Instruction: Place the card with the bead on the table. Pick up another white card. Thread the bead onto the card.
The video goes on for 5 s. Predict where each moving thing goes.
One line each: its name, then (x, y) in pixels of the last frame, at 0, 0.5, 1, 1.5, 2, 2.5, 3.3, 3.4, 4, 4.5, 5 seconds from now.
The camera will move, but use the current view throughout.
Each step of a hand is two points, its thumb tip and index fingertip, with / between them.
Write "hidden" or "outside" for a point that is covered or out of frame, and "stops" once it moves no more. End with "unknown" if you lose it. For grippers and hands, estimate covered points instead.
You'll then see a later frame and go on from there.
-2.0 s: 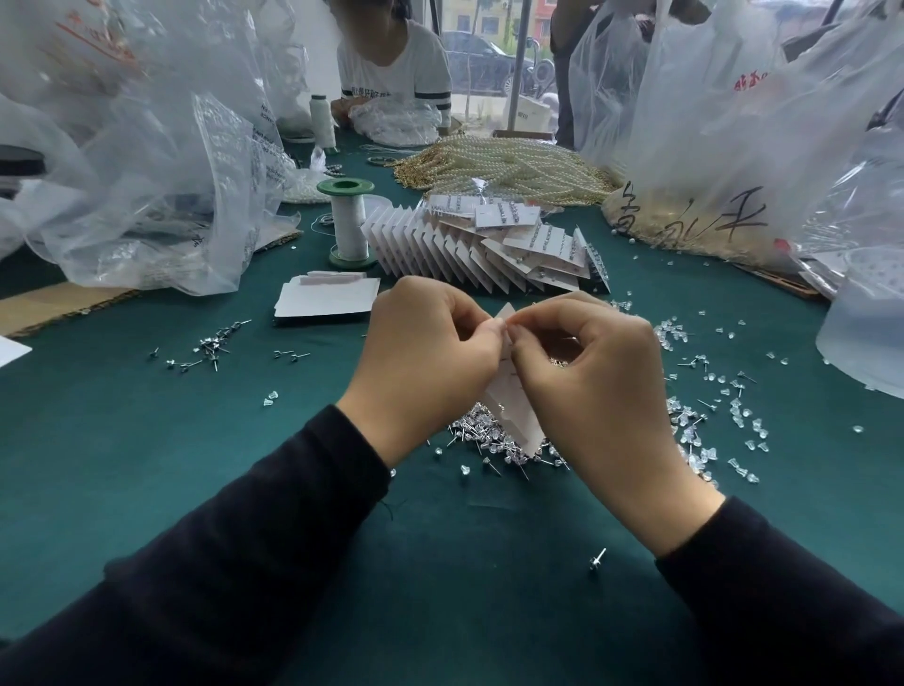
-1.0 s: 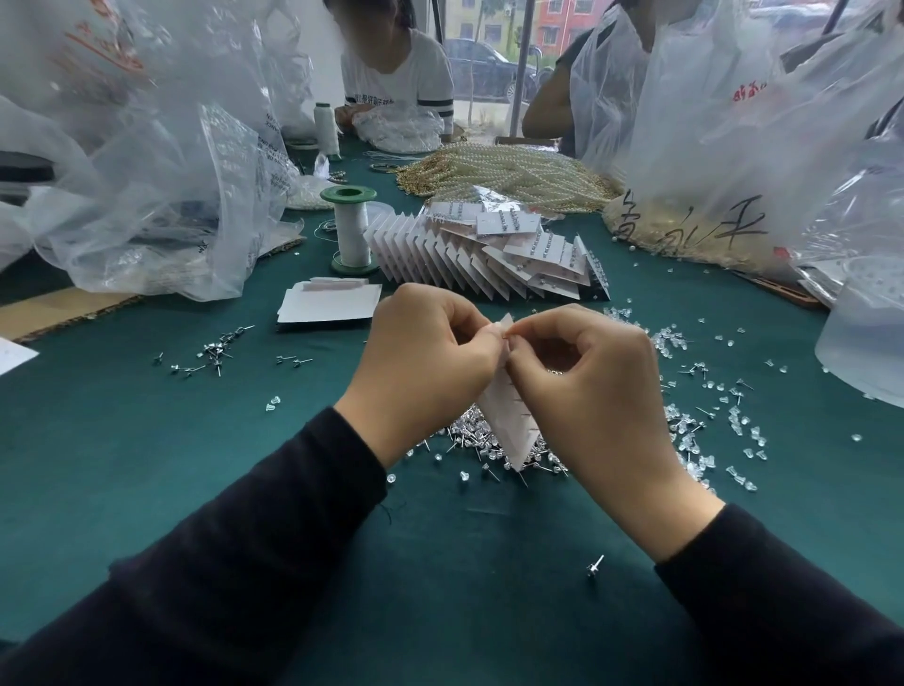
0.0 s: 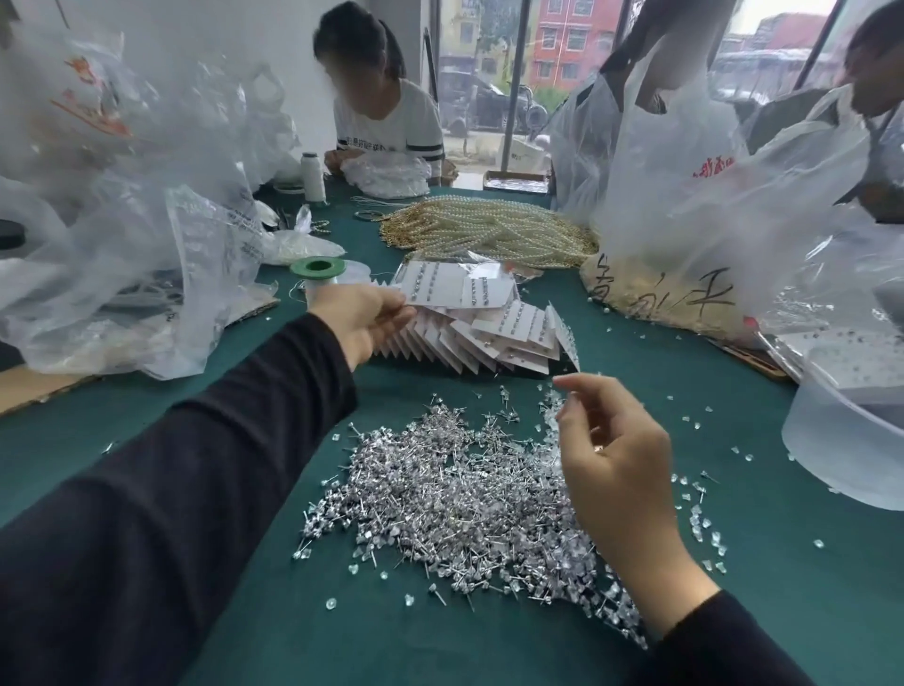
white perforated earring card: (299, 376) (299, 376) (272, 377) (543, 423) (610, 470) (608, 477) (600, 460) (618, 445) (599, 464) (609, 466) (533, 397)
left hand: (404, 307)/(407, 304) (363, 311)/(347, 312) (350, 395)/(331, 385) (569, 442)/(547, 430) (543, 521)/(533, 478) (530, 475)/(545, 490) (564, 464)/(568, 464) (555, 453)/(560, 452) (546, 421)/(545, 418) (585, 517)/(554, 446) (531, 450)/(545, 461)
right hand: (561, 399)/(543, 384) (542, 409)/(526, 394) (532, 423)/(512, 412) (549, 393)/(513, 409) (617, 428)/(628, 463) (620, 453)/(615, 439) (599, 473)/(570, 410) (614, 446)/(620, 412) (608, 465)/(600, 427) (614, 454)/(593, 442) (670, 467)/(651, 468)

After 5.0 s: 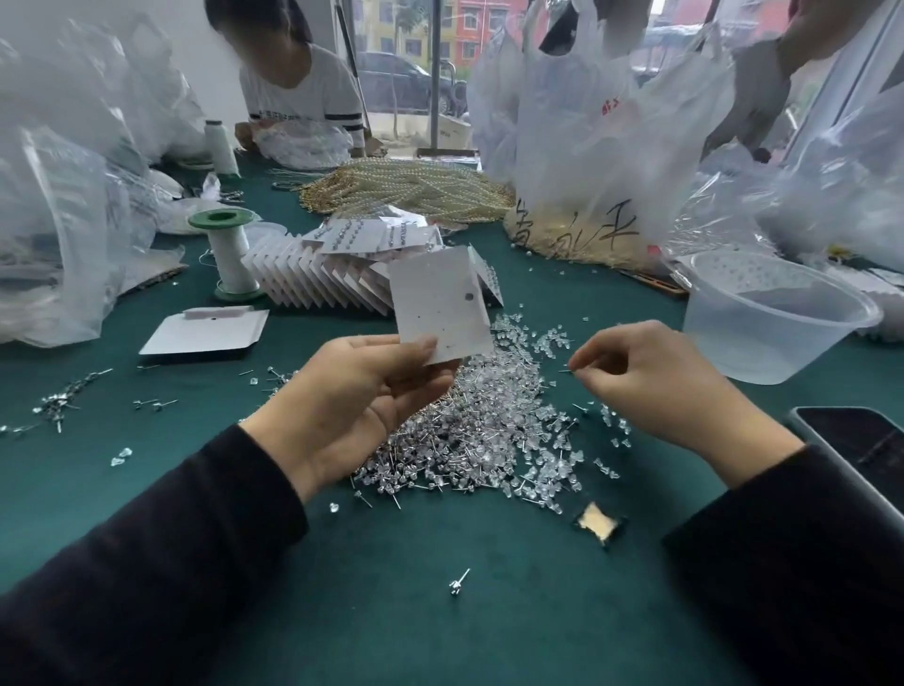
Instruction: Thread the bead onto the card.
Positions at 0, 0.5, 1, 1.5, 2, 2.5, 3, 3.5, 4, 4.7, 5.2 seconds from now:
white perforated earring card: (441, 304) (470, 327) (466, 331) (456, 317) (474, 342) (517, 377) (523, 382) (522, 381) (505, 372) (545, 343) (645, 336)
left hand: (438, 348)/(453, 358) (463, 365)/(478, 378) (478, 375)/(496, 389) (449, 351)/(455, 383) (465, 372)/(470, 399) (506, 407)/(499, 441) (508, 417)/(502, 447) (512, 418)/(497, 448) (495, 401)/(486, 446) (557, 361)/(542, 423) (523, 423)/(512, 424)
right hand: (577, 365)/(562, 370) (482, 368)/(483, 359) (490, 364)/(488, 369) (599, 375)/(590, 376) (614, 373)/(607, 373) (533, 438)/(538, 430) (512, 442)/(506, 438) (516, 435)/(509, 433) (501, 429)/(494, 422) (535, 405)/(529, 410) (650, 377)/(635, 352)

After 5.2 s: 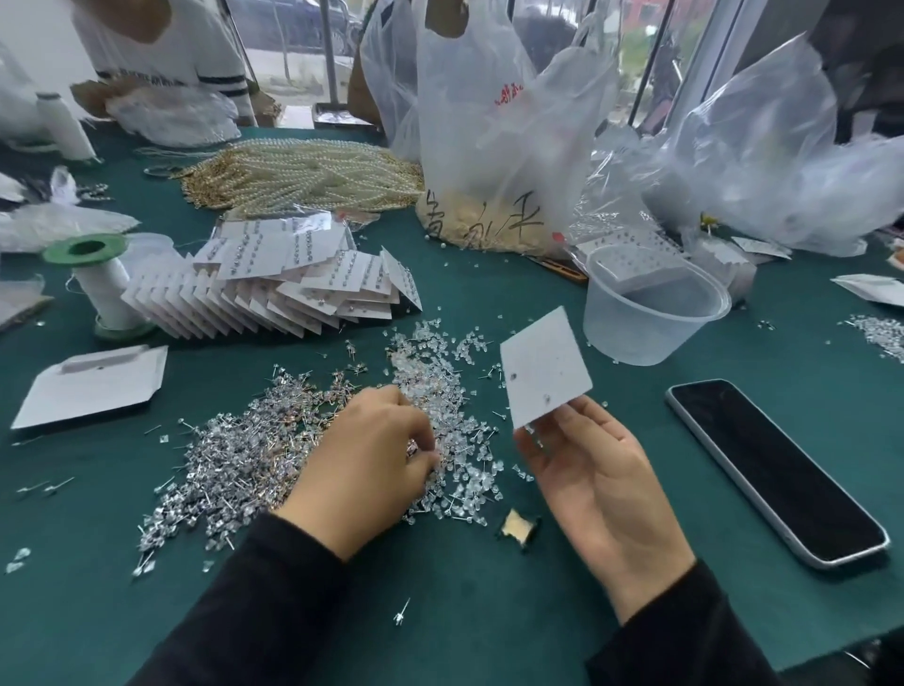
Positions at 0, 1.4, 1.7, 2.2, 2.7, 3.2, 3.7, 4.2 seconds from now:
white perforated earring card: (545, 368) (520, 401) (517, 401) (475, 423) (487, 419) (439, 390) (408, 402) (422, 444)
left hand: (448, 444)/(438, 447) (375, 417)/(392, 425) (382, 417)/(393, 405) (477, 417)/(484, 409) (525, 476)/(501, 411) (444, 391)/(447, 374) (403, 390)/(402, 378) (413, 408)/(417, 406)
right hand: (550, 404)/(538, 383) (567, 410)/(538, 379) (551, 413)/(531, 384) (500, 430)/(466, 409) (502, 427)/(472, 403) (514, 410)/(505, 397) (534, 468)/(521, 465) (540, 461)/(536, 464)

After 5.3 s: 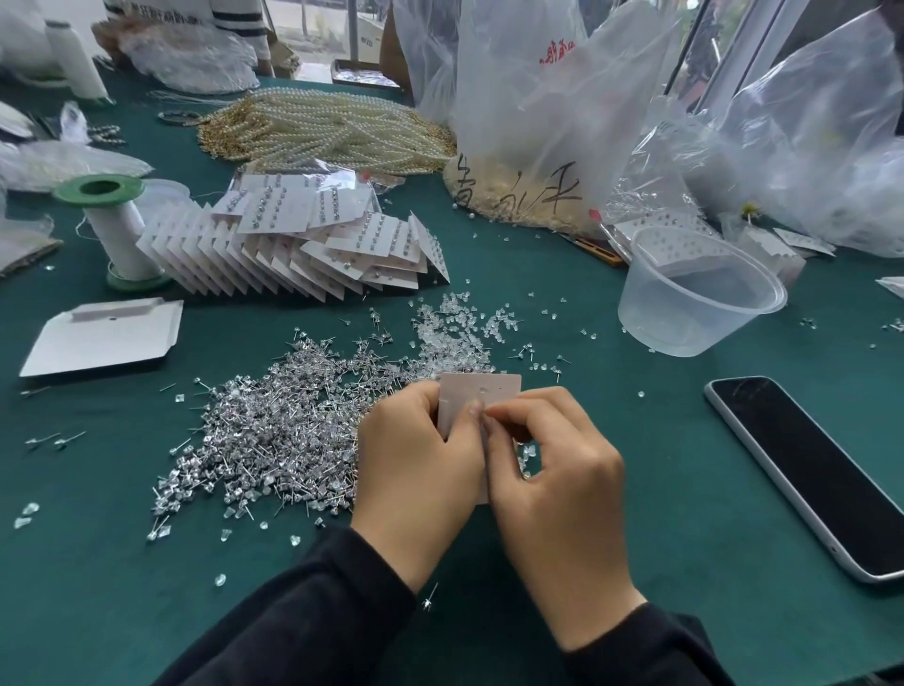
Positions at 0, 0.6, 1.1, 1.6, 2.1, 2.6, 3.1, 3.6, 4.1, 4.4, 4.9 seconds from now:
white perforated earring card: (476, 431) (474, 443) (476, 441) (569, 397) (554, 431) (557, 432) (560, 432) (567, 429) (572, 427) (579, 427) (579, 426)
left hand: (478, 395)/(484, 413) (480, 393)/(479, 426) (480, 398)/(485, 422) (410, 420)/(404, 401) (399, 394)/(404, 398) (435, 389)/(434, 389) (423, 370)/(424, 387) (303, 352)/(316, 350) (434, 401)/(426, 362) (426, 403)/(420, 398) (419, 394)/(421, 395)
right hand: (491, 415)/(486, 418) (489, 413)/(480, 411) (489, 418)/(481, 424) (563, 371)/(553, 359) (530, 434)/(494, 393) (569, 434)/(496, 393) (558, 427)/(506, 392) (564, 417)/(518, 390) (568, 416)/(525, 394) (572, 410)/(531, 393) (576, 412)/(535, 394)

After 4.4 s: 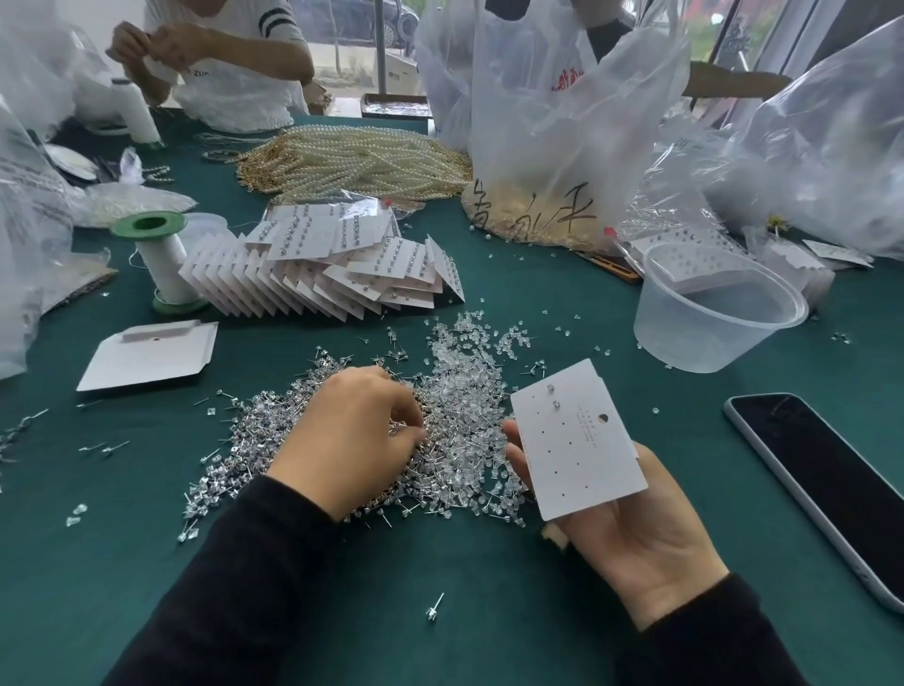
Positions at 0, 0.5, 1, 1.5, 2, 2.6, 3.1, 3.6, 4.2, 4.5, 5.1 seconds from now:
white perforated earring card: (578, 440) (579, 439) (580, 439) (582, 439) (576, 440) (555, 451) (537, 450) (501, 439) (494, 437) (473, 419) (487, 420)
left hand: (436, 417)/(430, 412) (430, 408)/(432, 409) (425, 408)/(428, 412) (419, 419)/(418, 424) (469, 431)/(452, 430) (519, 450)/(534, 444) (531, 440)/(533, 444) (492, 434)/(511, 452) (484, 426)/(488, 443) (465, 407)/(466, 415) (483, 418)/(490, 422)
right hand: (570, 423)/(531, 407) (575, 425)/(535, 407) (582, 431)/(539, 405) (603, 444)/(541, 403) (576, 427)/(533, 404) (530, 441)/(495, 412) (521, 424)/(525, 426) (503, 432)/(506, 422) (574, 396)/(560, 387) (580, 407)/(565, 404) (594, 388)/(590, 390)

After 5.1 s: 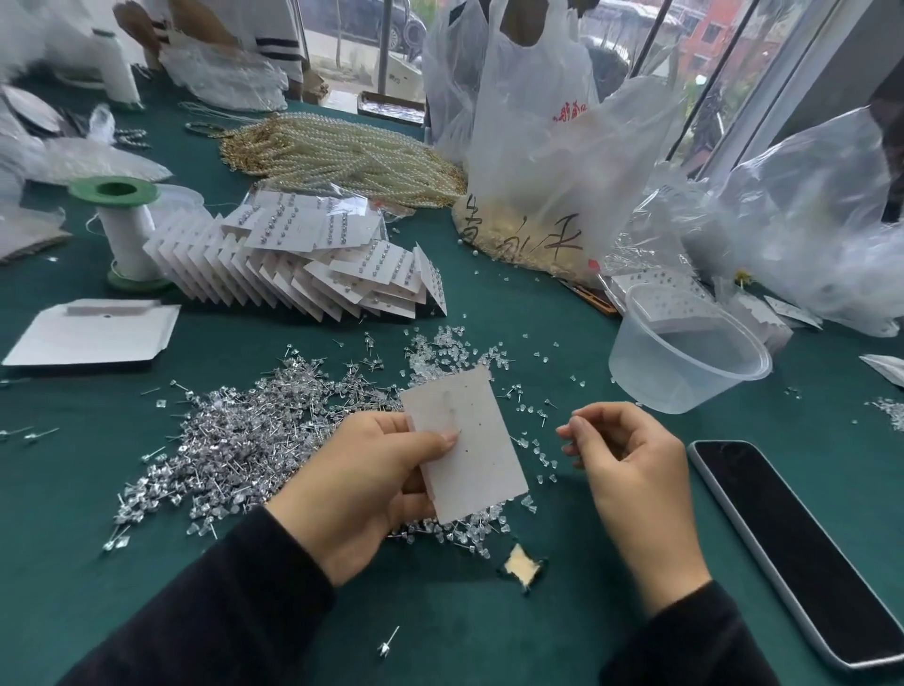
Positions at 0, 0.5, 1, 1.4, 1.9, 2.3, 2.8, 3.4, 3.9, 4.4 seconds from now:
white perforated earring card: (463, 444) (461, 454) (460, 453) (460, 457) (459, 460) (536, 441) (546, 442) (521, 454) (506, 461) (476, 450)
left hand: (459, 442)/(467, 446) (457, 436)/(464, 453) (462, 436)/(449, 470) (460, 433)/(446, 466) (460, 441)/(452, 471) (431, 411)/(410, 380) (387, 388)/(390, 401) (504, 486)/(513, 469) (509, 452)/(510, 477) (474, 459)/(502, 475)
right hand: (571, 420)/(568, 422) (479, 443)/(482, 446) (469, 450)/(465, 449) (469, 455)/(466, 452) (472, 455)/(466, 461) (549, 434)/(545, 435) (543, 432)/(539, 430) (509, 463)/(491, 435) (508, 443)/(503, 443) (481, 457)/(494, 414)

